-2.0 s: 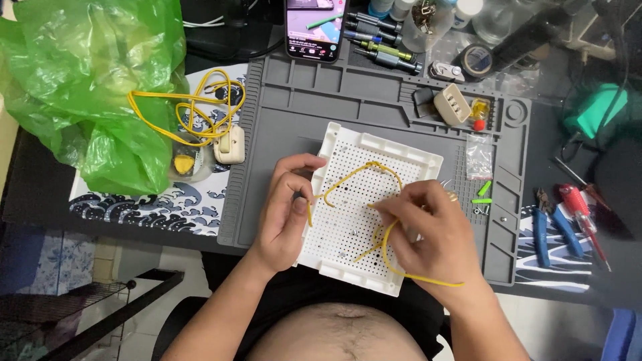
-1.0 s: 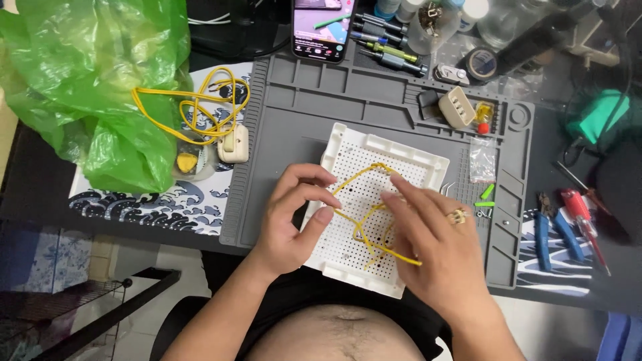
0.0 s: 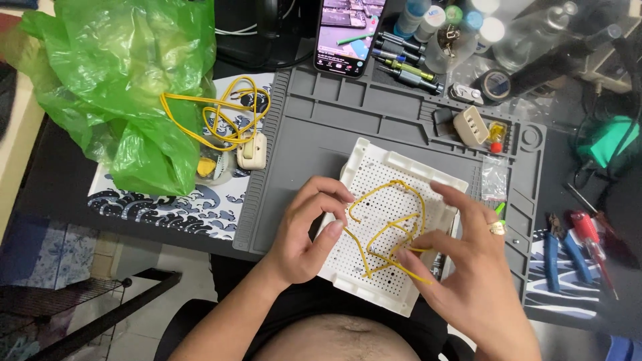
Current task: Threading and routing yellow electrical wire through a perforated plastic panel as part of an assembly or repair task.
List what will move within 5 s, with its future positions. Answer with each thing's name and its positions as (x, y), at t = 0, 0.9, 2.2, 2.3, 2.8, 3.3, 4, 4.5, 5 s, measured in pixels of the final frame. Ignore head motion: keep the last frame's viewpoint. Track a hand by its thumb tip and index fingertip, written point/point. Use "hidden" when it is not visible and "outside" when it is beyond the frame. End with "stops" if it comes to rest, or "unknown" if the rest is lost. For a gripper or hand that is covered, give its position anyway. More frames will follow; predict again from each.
white perforated plastic panel: (386, 227) (380, 222) (389, 222) (389, 223) (385, 219) (408, 217) (407, 223) (400, 224) (393, 223)
knotted bunch of short yellow wires: (397, 230) (395, 226) (400, 226) (402, 230) (400, 224) (405, 220) (417, 224) (413, 222) (397, 217)
left hand: (335, 221)/(342, 224) (331, 218)/(339, 221) (335, 214)/(346, 221) (334, 213)/(344, 221) (332, 212)/(342, 220) (394, 242)/(394, 200) (417, 205)/(411, 201) (408, 220)/(391, 214) (400, 196)/(382, 192)
right hand: (400, 257)/(408, 252) (411, 251)/(416, 234) (415, 239)/(397, 223) (414, 237)/(398, 229) (411, 235)/(430, 216) (391, 269)/(416, 252) (438, 261)/(440, 280) (430, 255)/(435, 278) (399, 286)/(409, 292)

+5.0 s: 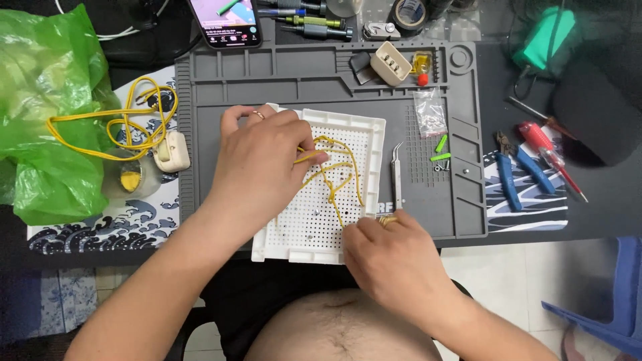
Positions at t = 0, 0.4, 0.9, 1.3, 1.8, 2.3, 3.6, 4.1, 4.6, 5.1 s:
knotted bunch of short yellow wires: (329, 178) (323, 179) (327, 180) (324, 180) (318, 176) (309, 178) stops
left hand: (326, 157)/(306, 157) (321, 152)/(300, 155) (323, 178)/(304, 175) (324, 166)/(304, 158) (256, 157)/(249, 138) (263, 191)/(267, 176) (262, 195)/(268, 181) stops
right hand: (349, 246)/(360, 250) (365, 239)/(359, 222) (366, 223)/(335, 204) (376, 240)/(339, 209) (358, 246)/(335, 225) (330, 234)/(329, 232) (339, 228)/(345, 224) (355, 220)/(354, 212) (353, 222)/(353, 212) (351, 229)/(349, 222)

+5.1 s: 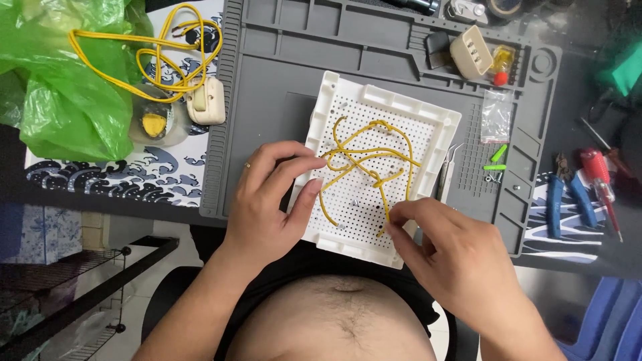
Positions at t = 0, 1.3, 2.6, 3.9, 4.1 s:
white perforated plastic panel: (375, 169) (391, 158) (376, 164) (374, 171) (372, 172)
knotted bunch of short yellow wires: (373, 170) (397, 133) (378, 169) stops
left hand: (315, 178)/(321, 161) (365, 192)/(361, 179) (328, 234)/(336, 228) (327, 215)/(322, 202) (328, 190)/(316, 164)
right hand: (395, 230)/(397, 223) (492, 198)/(483, 185) (380, 210)/(386, 207) (410, 205)/(410, 185) (414, 196)/(421, 173)

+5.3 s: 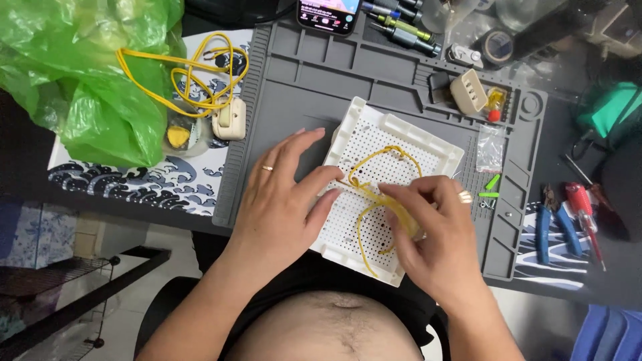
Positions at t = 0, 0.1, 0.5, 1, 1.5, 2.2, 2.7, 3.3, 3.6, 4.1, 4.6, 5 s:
knotted bunch of short yellow wires: (379, 198) (378, 201) (381, 196) (382, 203) (396, 197) (397, 204) (399, 205) (397, 207) (399, 207) (388, 198) stops
left hand: (334, 191)/(335, 175) (334, 191)/(333, 178) (343, 213)/(340, 202) (354, 216)/(330, 220) (352, 212)/(325, 231) (347, 209)/(322, 231) (343, 223)/(368, 193) (368, 184)/(363, 172) (372, 167)/(362, 163) (369, 137)/(358, 137) (373, 146)/(357, 146) (366, 139)/(353, 144)
right hand: (392, 211)/(384, 186) (400, 205)/(388, 193) (430, 202)/(414, 189) (400, 204)/(388, 179) (433, 188)/(420, 183) (475, 165)/(465, 175) (468, 186)/(461, 202) (398, 231)/(406, 228) (395, 230)/(403, 227) (393, 227)/(398, 223) (404, 248)/(406, 242) (395, 240)/(406, 244)

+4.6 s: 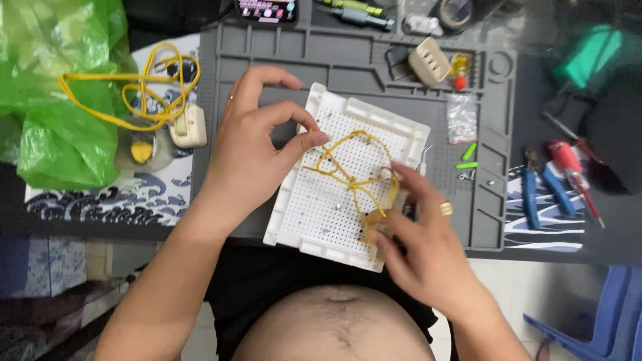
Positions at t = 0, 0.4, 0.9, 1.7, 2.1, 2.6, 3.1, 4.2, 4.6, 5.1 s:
white perforated plastic panel: (346, 178) (345, 177) (344, 176) (344, 177) (342, 178) (342, 181) (340, 181) (332, 182) (340, 178) (351, 177)
knotted bunch of short yellow wires: (353, 185) (352, 187) (351, 185) (350, 185) (349, 185) (344, 179) (331, 186) (339, 182) (346, 179) (352, 180)
left hand: (326, 134)/(310, 137) (319, 128)/(306, 136) (317, 125)/(318, 128) (326, 177)/(306, 171) (304, 160)/(339, 111) (292, 158)/(325, 112) (293, 158)/(324, 108) (295, 153)/(312, 117) (301, 153)/(313, 122) (310, 162)/(322, 145)
right hand: (375, 234)/(379, 227) (367, 227)/(378, 229) (433, 190)/(435, 184) (366, 154)/(362, 154) (358, 161)/(353, 159) (348, 148)/(341, 146) (327, 157)/(326, 158) (378, 128)/(375, 128) (381, 190)/(397, 188) (419, 183)/(420, 183)

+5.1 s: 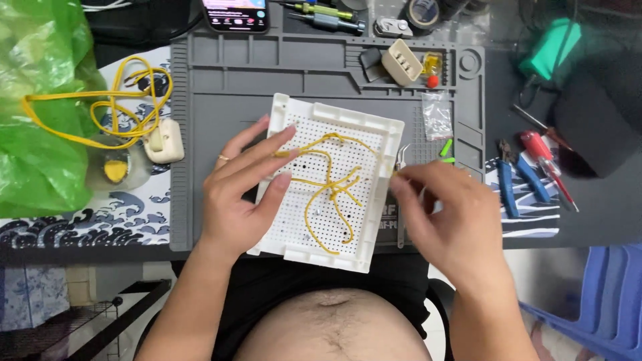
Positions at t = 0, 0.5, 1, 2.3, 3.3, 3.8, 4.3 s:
left hand: (287, 170)/(298, 153) (276, 171)/(290, 158) (277, 177)/(286, 168) (269, 191)/(283, 168) (293, 218)/(331, 205) (277, 202)/(296, 204) (311, 188)/(302, 191)
right hand: (397, 183)/(398, 182) (368, 198)/(357, 189) (355, 205)/(347, 194) (352, 210)/(355, 212) (384, 239)/(387, 230) (375, 185)/(367, 180) (348, 209)/(344, 204)

